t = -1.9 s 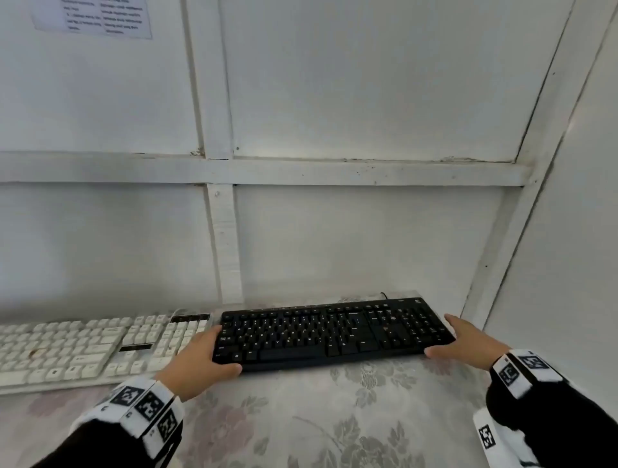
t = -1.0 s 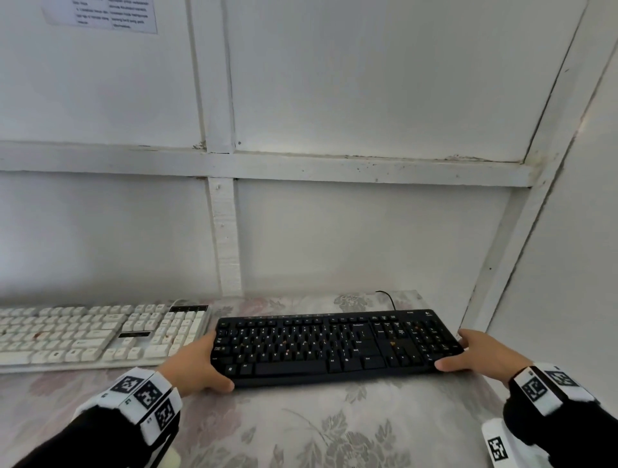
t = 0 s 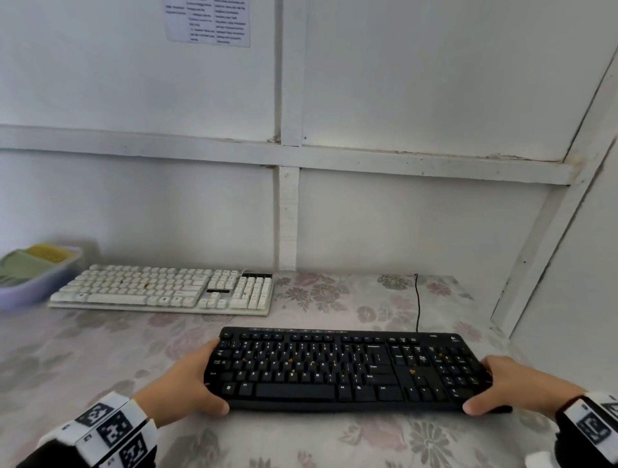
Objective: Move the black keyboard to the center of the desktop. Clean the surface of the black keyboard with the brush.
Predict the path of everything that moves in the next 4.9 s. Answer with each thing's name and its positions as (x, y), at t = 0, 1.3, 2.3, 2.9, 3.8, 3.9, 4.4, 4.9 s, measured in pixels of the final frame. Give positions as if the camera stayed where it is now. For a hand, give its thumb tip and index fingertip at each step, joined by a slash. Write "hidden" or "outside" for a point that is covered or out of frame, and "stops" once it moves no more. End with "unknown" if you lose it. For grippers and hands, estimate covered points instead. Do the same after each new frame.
black keyboard: (348, 369) (237, 362) (252, 363) stops
translucent plastic container: (34, 283) (34, 283) (34, 283) (34, 283) (40, 307) (34, 313) (8, 340) (13, 355)
green hand brush with yellow bristles: (29, 262) (29, 262) (29, 262) (29, 262) (17, 279) (6, 285) outside outside
left hand: (222, 419)/(239, 349) (58, 406)/(106, 348) (29, 352)/(43, 310) outside outside outside outside outside
right hand: (469, 421)/(476, 384) (311, 406)/(329, 367) (167, 329)/(201, 297) outside/(24, 274) outside/(20, 283) outside/(7, 290) outside outside

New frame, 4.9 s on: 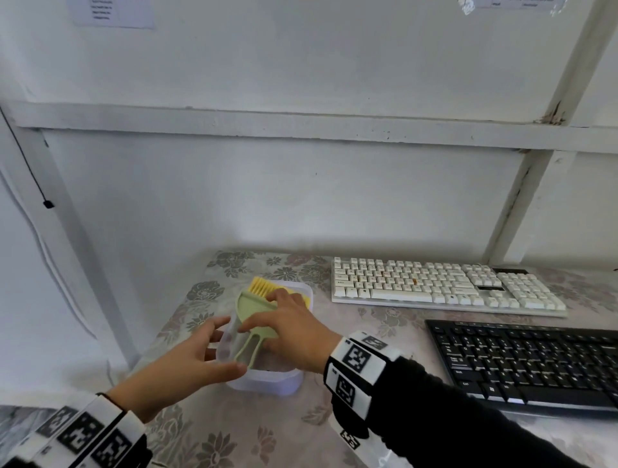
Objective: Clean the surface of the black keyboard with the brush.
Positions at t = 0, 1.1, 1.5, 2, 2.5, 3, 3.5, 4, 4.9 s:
black keyboard: (543, 365) (543, 365) (543, 365) (525, 369) (525, 369) (525, 366) (525, 364) (524, 362) (515, 360)
translucent plastic container: (268, 345) (250, 335) (228, 306) stops
green hand brush with yellow bristles: (257, 309) (470, 242) outside outside outside outside outside outside outside
left hand: (250, 373)/(240, 315) (287, 358)/(268, 290) (463, 340)/(415, 276) (564, 413)/(461, 332) (562, 430)/(460, 368) unknown
right hand: (259, 341)/(239, 323) (511, 226)/(518, 223) outside outside outside outside outside outside outside

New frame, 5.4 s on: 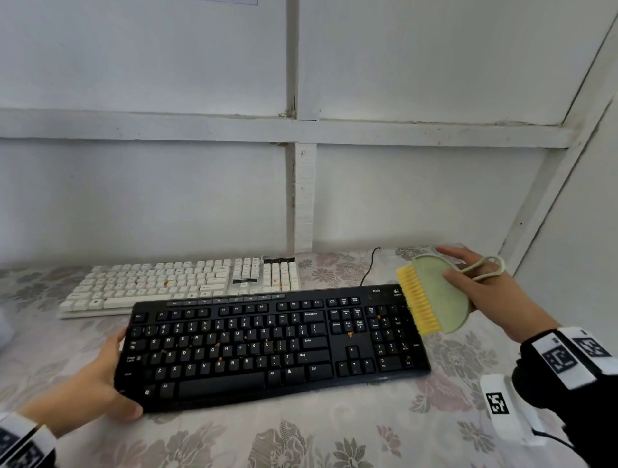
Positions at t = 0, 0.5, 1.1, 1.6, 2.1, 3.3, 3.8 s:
green hand brush with yellow bristles: (437, 294) (456, 337) (463, 331) (457, 351) (426, 309) (428, 342) (416, 309)
right hand: (443, 268)/(433, 247) (458, 312)/(449, 295) (470, 313)/(455, 288) (459, 326)/(441, 305) (433, 293)/(419, 270) (434, 324)/(421, 304) (422, 293)/(406, 268)

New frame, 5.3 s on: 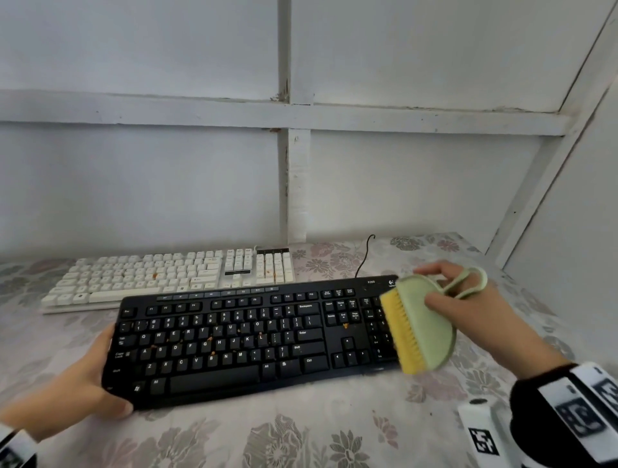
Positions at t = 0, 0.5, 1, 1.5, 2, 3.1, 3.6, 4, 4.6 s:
green hand brush with yellow bristles: (421, 323) (410, 349) (406, 350) (409, 352) (387, 330) (390, 342) (371, 315) (373, 303) (376, 309)
left hand: (121, 408)/(136, 329) (116, 419)/(127, 327) (118, 412)/(130, 323) (117, 420)/(132, 319) (118, 419)/(134, 320) (118, 419)/(137, 319) (117, 418)/(136, 319) (124, 418)/(143, 328) (121, 420)/(140, 316)
right hand: (424, 296)/(409, 278) (409, 321)/(394, 305) (405, 328)/(391, 311) (408, 328)/(393, 313) (390, 312)/(375, 295) (391, 321)/(377, 305) (375, 295)/(360, 274) (379, 283)/(367, 262) (382, 290)/(369, 268)

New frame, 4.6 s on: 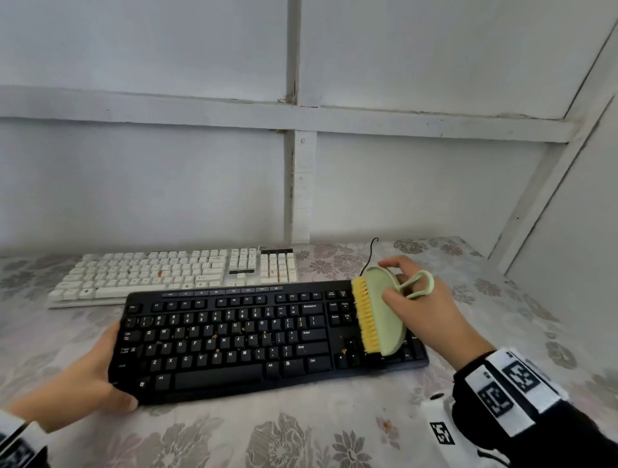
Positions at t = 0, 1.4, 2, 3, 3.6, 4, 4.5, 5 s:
green hand brush with yellow bristles: (380, 311) (364, 357) (367, 351) (355, 359) (356, 366) (327, 290) (326, 329) (325, 369)
right hand: (386, 292)/(374, 269) (361, 330)/(347, 314) (366, 324)/(352, 308) (353, 333)/(340, 319) (353, 338)/(338, 325) (333, 268)/(324, 248) (330, 299)/(320, 282) (325, 334)/(312, 320)

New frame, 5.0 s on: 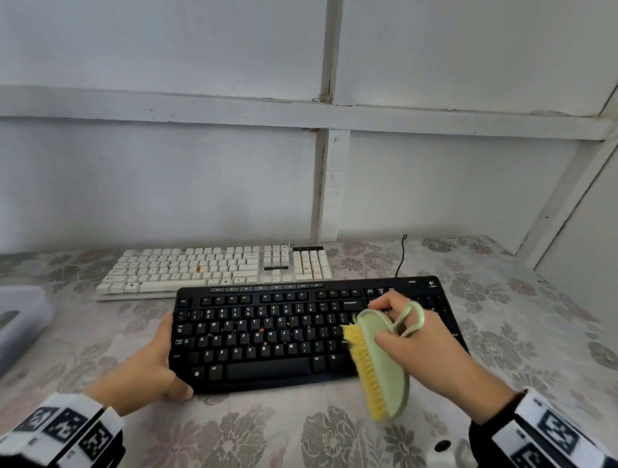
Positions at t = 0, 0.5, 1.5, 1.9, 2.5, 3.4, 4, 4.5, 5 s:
green hand brush with yellow bristles: (380, 363) (371, 359) (354, 301) (358, 320) (358, 324) (340, 327) (343, 353) (325, 334) (321, 328)
right hand: (377, 329)/(364, 315) (371, 334)/(359, 321) (359, 278)/(349, 259) (364, 293)/(352, 275) (363, 296)/(351, 279) (346, 306)/(335, 286) (346, 329)/(332, 314) (333, 315)/(318, 295) (327, 304)/(315, 286)

